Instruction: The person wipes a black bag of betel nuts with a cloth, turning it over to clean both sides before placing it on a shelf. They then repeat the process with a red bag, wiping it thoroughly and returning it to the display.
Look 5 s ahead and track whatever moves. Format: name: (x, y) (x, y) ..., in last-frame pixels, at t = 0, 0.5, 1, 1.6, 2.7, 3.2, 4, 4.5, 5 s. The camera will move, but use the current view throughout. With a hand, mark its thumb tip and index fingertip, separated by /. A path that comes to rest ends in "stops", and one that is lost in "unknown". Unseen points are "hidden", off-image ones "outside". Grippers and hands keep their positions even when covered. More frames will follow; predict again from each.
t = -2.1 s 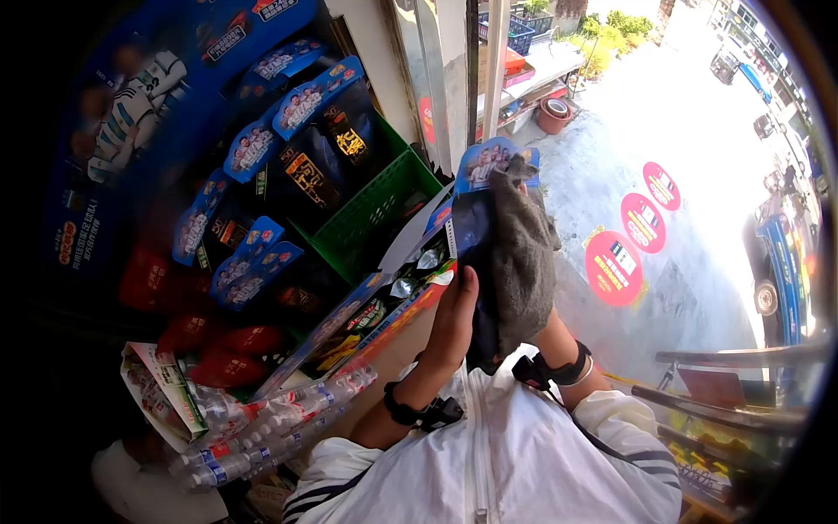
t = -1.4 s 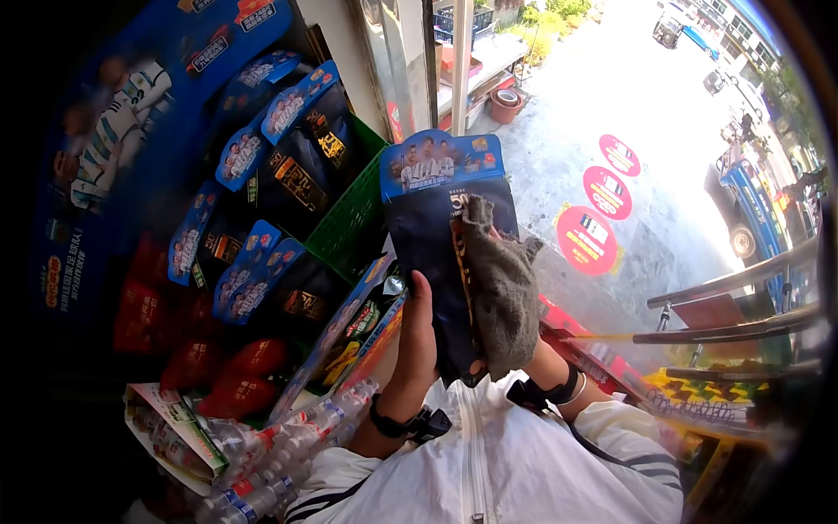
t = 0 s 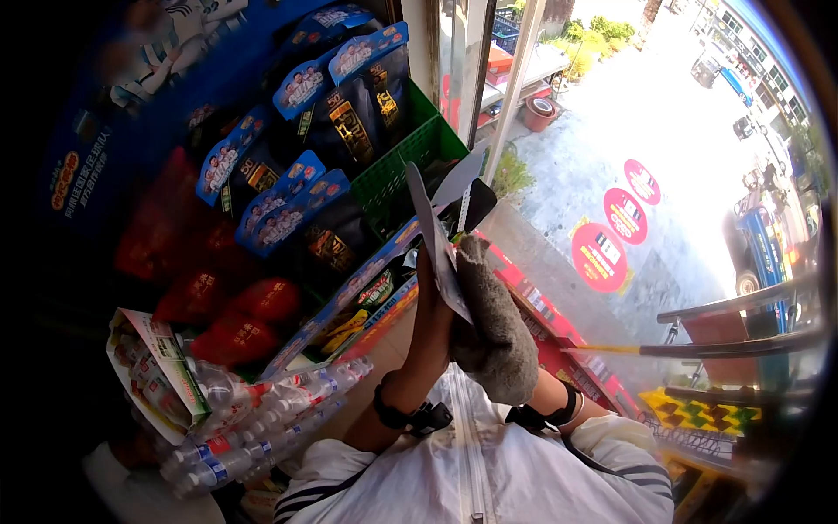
grey cloth: (495, 327) (535, 312) (460, 308) (448, 328) (537, 295) (455, 364) (497, 295) (456, 337) (467, 338)
black betel nut bag with blue header: (443, 262) (445, 274) (443, 238) (426, 234) (421, 234) (343, 277) (348, 296) (321, 280) (303, 257)
left hand: (450, 275)/(434, 242) (409, 274)/(442, 265) (408, 260)/(461, 252) (373, 253)/(439, 246) (363, 283)/(366, 249) (336, 314)/(366, 292) (313, 307)/(338, 283) (284, 298)/(307, 263) (250, 279)/(277, 243)
right hand: (460, 319)/(460, 270) (509, 292)/(510, 259) (433, 317)/(434, 270) (422, 327)/(414, 291) (493, 280)/(512, 251) (432, 383)/(432, 356) (472, 275)/(435, 266) (433, 279)/(413, 260) (414, 351)/(397, 296)

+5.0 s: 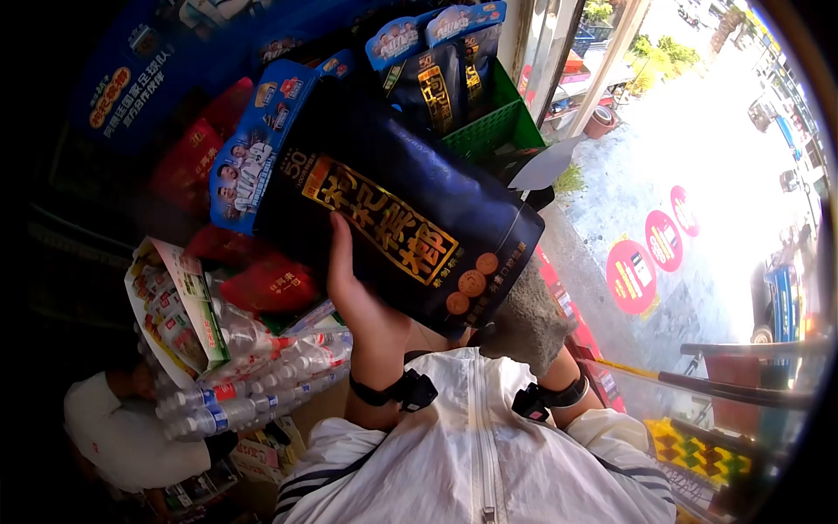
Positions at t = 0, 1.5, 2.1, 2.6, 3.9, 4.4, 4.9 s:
grey cloth: (528, 325) (584, 305) (570, 304) (591, 301) (587, 296) (615, 305) (635, 314)
black betel nut bag with blue header: (382, 210) (523, 146) (546, 138) (563, 209) (543, 197) (513, 274) (554, 315)
left hand: (326, 221)/(359, 188) (507, 275)/(482, 232) (445, 280)/(440, 259) (512, 309)/(497, 245) (473, 276)/(456, 258) (430, 298)/(417, 268) (491, 361)/(513, 274)
right hand: (470, 329)/(466, 270) (523, 292)/(570, 255) (510, 312)/(527, 290) (573, 270)/(586, 251) (539, 300)/(556, 275) (592, 287)/(612, 248) (610, 304)/(625, 280)

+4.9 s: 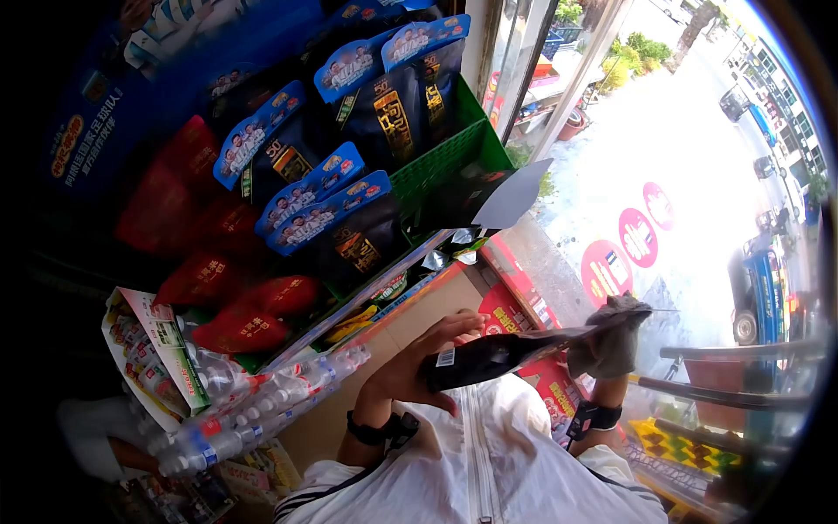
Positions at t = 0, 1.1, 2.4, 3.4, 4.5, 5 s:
grey cloth: (609, 341) (577, 134) (561, 201) (447, 297) (511, 298) (458, 319)
black betel nut bag with blue header: (524, 351) (504, 133) (455, 135) stops
black betel nut bag with blue header: (487, 199) (335, 313) (368, 270) (385, 311) (339, 300) (379, 338)
left hand: (459, 408)/(478, 321) (251, 384)/(212, 371) (295, 293)/(297, 271) (385, 365)/(405, 309) (293, 378)/(306, 313) (361, 450)/(363, 360)
right hand: (583, 332)/(597, 306) (543, 132)/(547, 100) (538, 184)/(532, 173) (408, 299)/(411, 239) (478, 280)/(479, 255) (413, 337)/(425, 283)

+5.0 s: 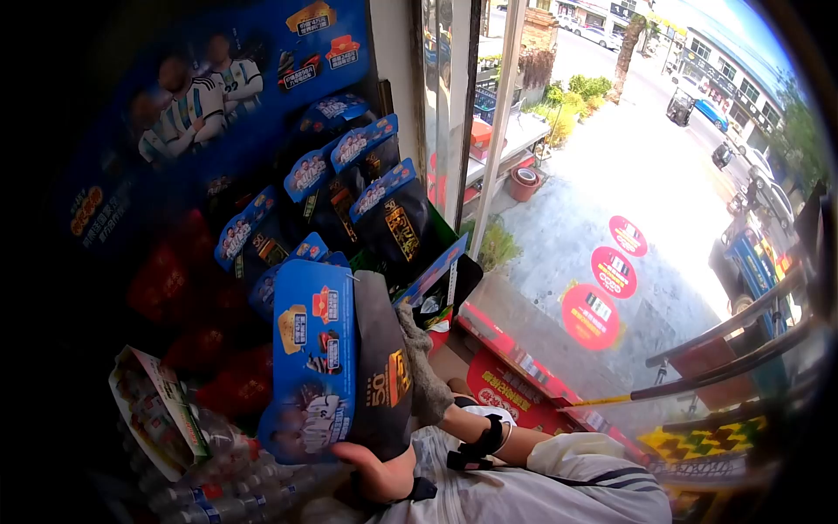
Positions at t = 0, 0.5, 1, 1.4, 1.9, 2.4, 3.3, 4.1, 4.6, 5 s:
grey cloth: (423, 367) (480, 343) (507, 378) (470, 387) (427, 385) (403, 375) (417, 370) (381, 402) (380, 412) (391, 410)
black betel nut bag with blue header: (343, 367) (384, 336) (397, 339) (372, 337) (334, 312) (317, 315) (391, 292) (352, 315) (274, 349) (276, 350)
left hand: (330, 443)/(332, 381) (363, 387)/(359, 359) (365, 385)/(408, 352) (369, 377)/(395, 354) (366, 402)/(369, 357) (370, 408)/(378, 357) (391, 435)/(359, 374) (384, 372)/(295, 371) (375, 379)/(308, 410) (390, 393)/(323, 405)
right hand: (385, 384)/(392, 343) (463, 303)/(457, 303) (474, 358)/(480, 342) (448, 391)/(439, 370) (361, 407)/(377, 354) (381, 381)/(404, 314) (376, 393)/(364, 345) (357, 409)/(343, 383) (326, 418)/(345, 380) (340, 418)/(362, 375)

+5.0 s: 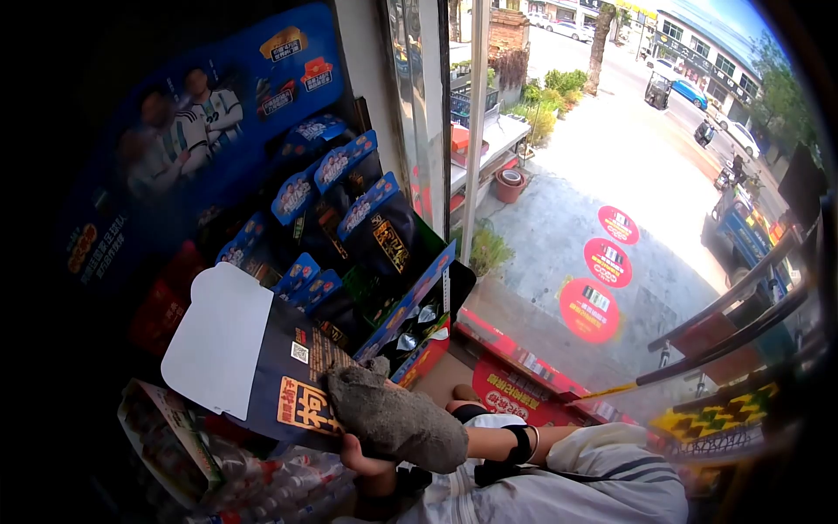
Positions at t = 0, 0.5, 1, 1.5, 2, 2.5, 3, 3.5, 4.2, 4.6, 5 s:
grey cloth: (395, 419) (390, 428) (419, 399) (462, 360) (461, 368) (478, 357) (500, 361) (487, 346) (474, 341) (479, 351) (483, 378)
black betel nut bag with blue header: (278, 369) (263, 390) (299, 395) (340, 298) (345, 282) (353, 293) (384, 290) (372, 391) (435, 407) (417, 412) (422, 431)
left hand: (392, 401)/(327, 418) (368, 406)/(301, 453) (365, 465)/(334, 440) (384, 414)/(346, 373) (368, 393)/(360, 382) (388, 400)/(384, 403) (402, 397)/(392, 405) (380, 362)/(400, 356) (407, 363)/(395, 360) (401, 375)/(391, 377) (395, 383)/(388, 386)
right hand: (346, 431)/(364, 387) (341, 431)/(355, 400) (379, 405)/(371, 362) (428, 356)/(440, 320) (429, 368)/(419, 350) (448, 355)/(440, 344) (474, 365)/(463, 348) (462, 347)/(440, 334) (450, 360)/(422, 335) (454, 375)/(431, 357) (462, 397)/(432, 377)

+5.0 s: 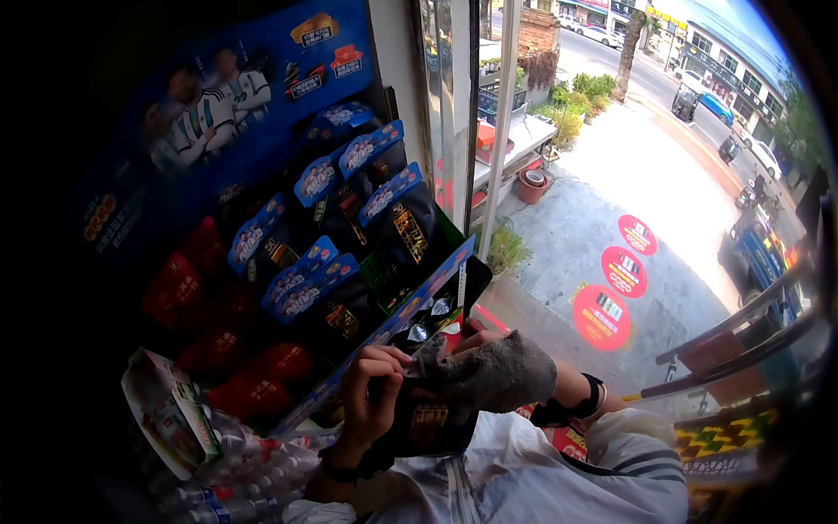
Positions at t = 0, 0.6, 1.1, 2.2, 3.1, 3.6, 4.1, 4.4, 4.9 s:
grey cloth: (491, 372) (497, 377) (513, 381) (506, 374) (471, 380) (546, 264) (518, 335) (515, 315) (486, 241)
black betel nut bag with blue header: (426, 419) (431, 426) (441, 415) (435, 397) (422, 398) (412, 354) (404, 303) (470, 284) (447, 220)
left hand: (404, 369)/(396, 372) (408, 381)/(400, 382) (435, 421)/(433, 418) (414, 400)/(407, 395) (438, 401)/(427, 351) (360, 363)/(367, 357) (333, 363)/(344, 348) (432, 357)/(431, 336) (425, 324)/(409, 301)
right hand: (468, 390)/(441, 367) (475, 399)/(449, 383) (491, 399)/(484, 378) (477, 394)/(464, 385) (453, 405)/(438, 380) (519, 254)/(516, 217) (495, 316)/(490, 301) (488, 328)/(485, 287) (467, 252)/(464, 248)

